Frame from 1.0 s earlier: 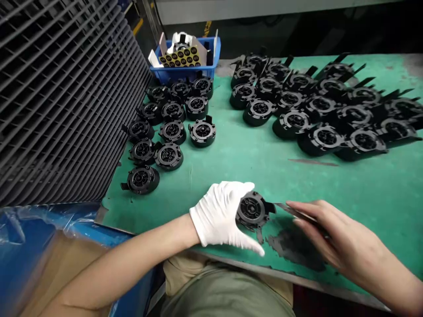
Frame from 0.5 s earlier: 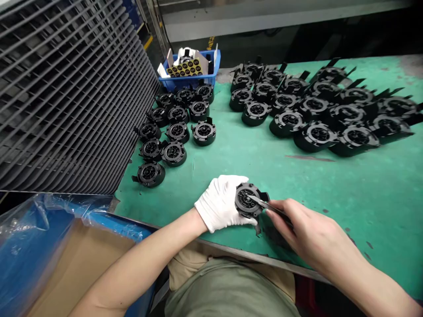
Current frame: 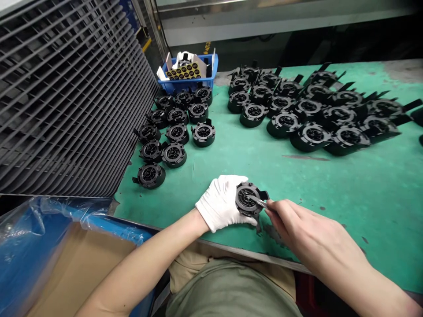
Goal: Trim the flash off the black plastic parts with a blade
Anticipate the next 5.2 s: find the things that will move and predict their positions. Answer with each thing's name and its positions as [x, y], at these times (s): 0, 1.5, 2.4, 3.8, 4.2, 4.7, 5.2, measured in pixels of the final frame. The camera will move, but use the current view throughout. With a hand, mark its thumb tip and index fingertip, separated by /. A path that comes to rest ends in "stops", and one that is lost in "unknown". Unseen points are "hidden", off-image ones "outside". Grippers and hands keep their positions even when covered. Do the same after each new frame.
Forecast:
slim metal trimming blade: [265, 204] [271, 200] [263, 204] [266, 204] [265, 210] [268, 215] [268, 214]
left hand: [261, 231]/[246, 192] [262, 225]/[248, 193] [259, 219]/[248, 189] [258, 216]/[248, 189] [256, 214]/[249, 193] [264, 215]/[249, 197] [263, 214]/[249, 196]
right hand: [270, 216]/[277, 225] [284, 212]/[277, 208] [281, 217]/[268, 213] [266, 207]/[257, 199] [268, 204]/[252, 198] [269, 209]/[255, 202] [266, 206]/[252, 200]

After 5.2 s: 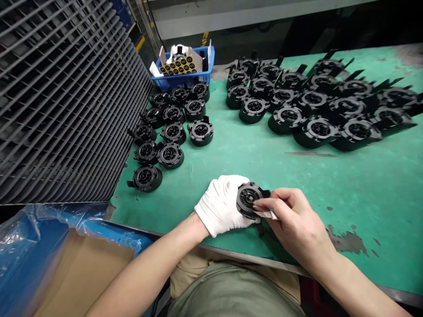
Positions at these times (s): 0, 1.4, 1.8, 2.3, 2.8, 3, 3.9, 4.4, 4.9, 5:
round black plastic part with tabs: [250, 200] [249, 199] [250, 199] [252, 200] [265, 212] [262, 213] [264, 217] stops
slim metal trimming blade: [271, 215] [267, 204] [269, 206] [285, 211] [323, 208] [313, 214] [289, 216] [288, 214] [285, 215] [284, 215]
left hand: [265, 215]/[251, 196] [258, 214]/[249, 199] [259, 216]/[248, 198] [260, 219]/[252, 186] [263, 227]/[271, 180] [271, 250]/[266, 191] [287, 254]/[264, 209] [284, 253]/[265, 211] [288, 250]/[265, 211] [287, 248]/[264, 210]
right hand: [268, 207]/[254, 201] [262, 196]/[257, 198] [264, 199]/[256, 197] [273, 198]/[264, 198] [321, 213]/[297, 196] [307, 220]/[292, 204] [300, 223]/[285, 212] [311, 220]/[285, 212] [315, 228]/[286, 213] [316, 231]/[285, 216]

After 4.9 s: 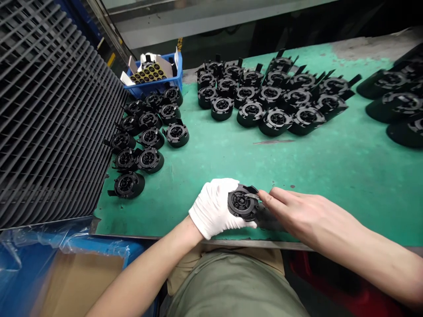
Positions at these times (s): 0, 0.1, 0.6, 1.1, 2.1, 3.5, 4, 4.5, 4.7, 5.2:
round black plastic part with tabs: [243, 203] [242, 203] [258, 199] [257, 201] [253, 197] [224, 182] [239, 186] [255, 190] [262, 192] [269, 191]
slim metal trimming blade: [258, 198] [258, 198] [277, 194] [273, 193] [266, 189] [295, 268] [243, 200] [247, 191] [299, 185] [314, 193]
left hand: [263, 228]/[243, 198] [262, 227]/[242, 197] [272, 225]/[249, 179] [272, 227]/[254, 194] [267, 222]/[254, 189] [230, 189]/[224, 165] unknown
right hand: [282, 205]/[259, 196] [284, 207]/[259, 199] [286, 201]/[272, 185] [295, 195]/[270, 186] [282, 189]/[256, 182] [301, 279]/[283, 263] [240, 207]/[234, 191] [253, 194]/[270, 207] [303, 183]/[294, 198] [312, 197]/[301, 184]

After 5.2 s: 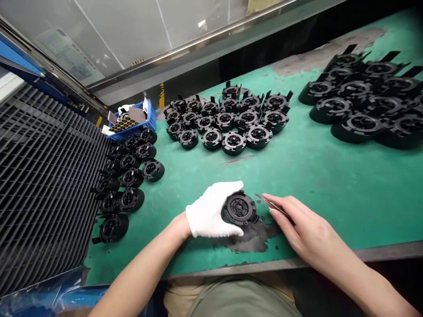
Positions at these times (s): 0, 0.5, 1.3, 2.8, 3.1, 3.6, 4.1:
round black plastic part with tabs: [239, 209] [228, 206] [231, 211] [231, 210] [231, 211] [231, 222] [231, 219]
slim metal trimming blade: [272, 205] [260, 215] [250, 220] [247, 212] [247, 215] [249, 223] [248, 218]
left hand: [244, 242]/[240, 187] [243, 245]/[226, 190] [247, 244]/[236, 200] [245, 245]/[236, 204] [251, 243]/[239, 203] [238, 260]/[236, 200] [246, 246]/[232, 202]
right hand: [272, 210]/[262, 198] [263, 223]/[252, 214] [255, 229]/[242, 216] [279, 215]/[247, 211] [275, 217]/[249, 211] [259, 232]/[248, 218] [256, 229]/[244, 213]

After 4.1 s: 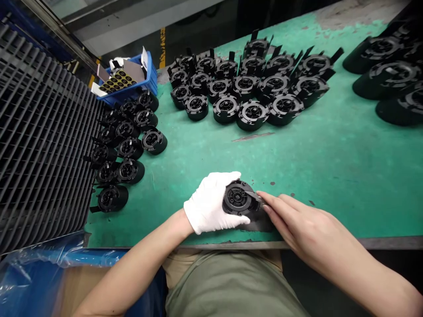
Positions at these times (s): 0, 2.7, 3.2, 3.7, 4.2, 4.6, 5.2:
slim metal trimming blade: [260, 200] [258, 198] [258, 197] [257, 196] [255, 193] stops
right hand: [268, 211]/[256, 194] [272, 209]/[253, 191] [294, 210]/[258, 191] [291, 209]/[256, 195] [290, 197]/[259, 195] [293, 203]/[257, 189] [289, 204]/[253, 189]

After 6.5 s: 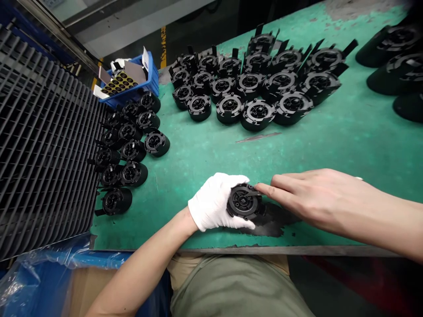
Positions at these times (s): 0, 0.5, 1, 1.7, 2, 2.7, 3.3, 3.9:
round black plastic part with tabs: [244, 202] [236, 206] [239, 204] [245, 200] [245, 201] [246, 199] [247, 198] [250, 198]
left hand: [264, 237]/[247, 193] [238, 213]/[235, 184] unknown
right hand: [291, 191]/[258, 186] [267, 196]/[266, 199] [266, 196]/[265, 197] [275, 183]/[259, 187] [273, 182]/[258, 187] [271, 178]/[258, 191] [277, 180]/[250, 189] [279, 177]/[262, 188]

